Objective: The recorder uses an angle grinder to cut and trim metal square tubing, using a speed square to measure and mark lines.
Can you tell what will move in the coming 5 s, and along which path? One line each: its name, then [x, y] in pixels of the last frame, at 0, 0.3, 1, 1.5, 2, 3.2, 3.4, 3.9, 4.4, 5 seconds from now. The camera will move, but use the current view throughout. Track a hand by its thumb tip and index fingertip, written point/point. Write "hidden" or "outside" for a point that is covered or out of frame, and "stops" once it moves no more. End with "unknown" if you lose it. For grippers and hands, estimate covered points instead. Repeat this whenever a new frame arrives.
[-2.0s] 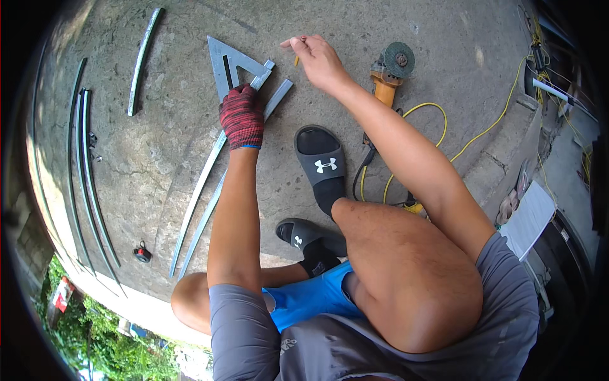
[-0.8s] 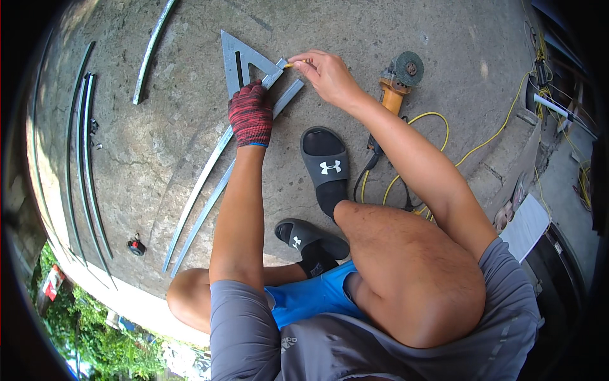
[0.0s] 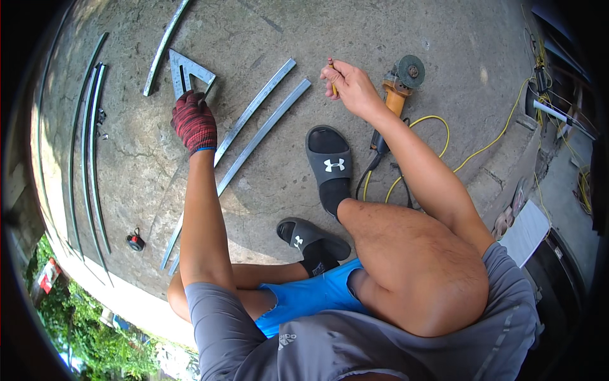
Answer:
metal speed square: [188, 73] [186, 89] stops
yellow pencil: [333, 80] [328, 100] [321, 113] [206, 112] [192, 122] stops
orange angle grinder: [396, 99] [396, 99] [396, 99] [396, 99] [396, 101] [376, 74] [376, 70] [386, 66] [393, 77] [401, 78]
long square metal tube: [221, 150] [221, 150] [221, 150] [221, 150] [221, 150] [221, 150] [221, 150] [221, 150] [223, 164] [216, 158]
long square metal tube: [233, 169] [231, 175] [228, 176] [233, 170] [228, 176] [218, 187] [218, 187] [218, 187] [218, 179] [215, 186]
left hand: [207, 100]/[202, 94] [279, 130]/[267, 112] [286, 123]/[279, 109] [212, 117]/[206, 113] [281, 129]/[272, 113] [412, 143]/[379, 106] [407, 138]/[377, 100] [358, 139]/[325, 96] [253, 135]/[238, 118] [236, 128]/[236, 112]
right hand: [324, 69]/[323, 79] [321, 90]/[317, 94] [323, 104]/[322, 101] [365, 96]/[370, 99] [389, 95]/[395, 95] [365, 85]/[363, 71] [365, 76]/[364, 66] [381, 65]/[379, 58] [385, 74]/[385, 66] [394, 74]/[392, 66]

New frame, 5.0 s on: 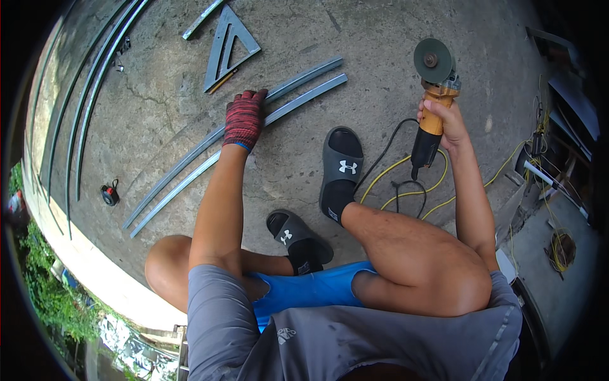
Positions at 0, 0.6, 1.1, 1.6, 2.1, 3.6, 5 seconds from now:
orange angle grinder: [435, 107] [428, 100] [428, 102] [421, 106] [421, 113] [416, 114] [416, 115]
long square metal tube: [217, 157] [228, 147] [224, 135] [227, 137] [226, 138] [239, 137] [238, 137]
left hand: [258, 106]/[263, 90] [271, 120]/[272, 101] [267, 114]/[278, 98] [289, 119]/[295, 107] [300, 117]/[301, 107] [328, 122]/[324, 109] [320, 121]/[330, 110]
right hand: [426, 103]/[424, 96] [421, 94]/[419, 90] [423, 100]/[421, 93] [415, 108]/[415, 99] [413, 117]/[416, 109] [418, 129]/[419, 120] [419, 128]/[419, 120]

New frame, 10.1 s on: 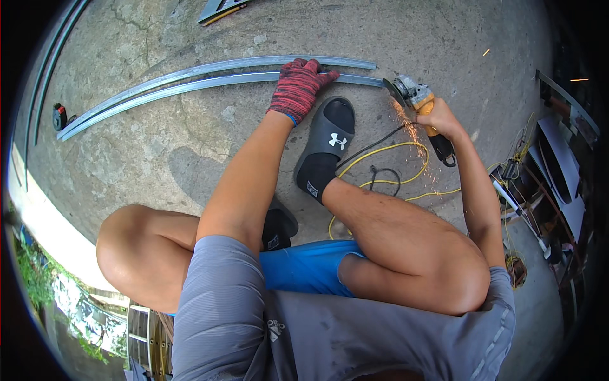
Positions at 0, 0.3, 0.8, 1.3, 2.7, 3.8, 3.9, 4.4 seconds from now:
orange angle grinder: [424, 106] [423, 103] [423, 103] [424, 107] [421, 93] stops
left hand: [329, 83]/[330, 74] [330, 83]/[329, 74] [330, 83]/[327, 73] [328, 83]/[331, 74] [308, 67]/[320, 55] stops
right hand: [416, 119]/[417, 109] [416, 116]/[418, 111] [416, 117]/[417, 110] [417, 120]/[418, 113] [413, 105]/[414, 100] stops

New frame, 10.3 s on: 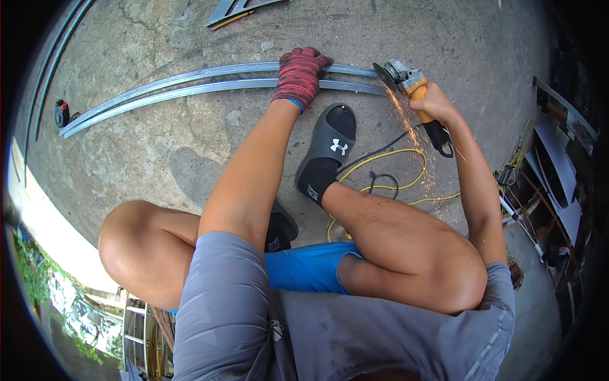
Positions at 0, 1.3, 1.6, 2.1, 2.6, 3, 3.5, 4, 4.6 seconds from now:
orange angle grinder: [418, 92] [419, 95] [419, 94] [418, 93] [432, 105] [431, 118] [431, 124] [448, 126] [448, 128]
long square metal tube: [211, 71] hidden [211, 72] [211, 71] [219, 71] [219, 81] [218, 70] [277, 38] [223, 61]
long square metal tube: [217, 87] [217, 87] [217, 87] [217, 87] [217, 87] [218, 91] [209, 82] [266, 51] [214, 75]
right hand: [411, 107]/[413, 101] [412, 108]/[414, 103] [411, 107]/[413, 101] [411, 108]/[413, 103] [420, 110]/[422, 102] [419, 120]/[421, 112] [420, 125]/[422, 118] [442, 125]/[442, 115] [442, 126]/[441, 112]

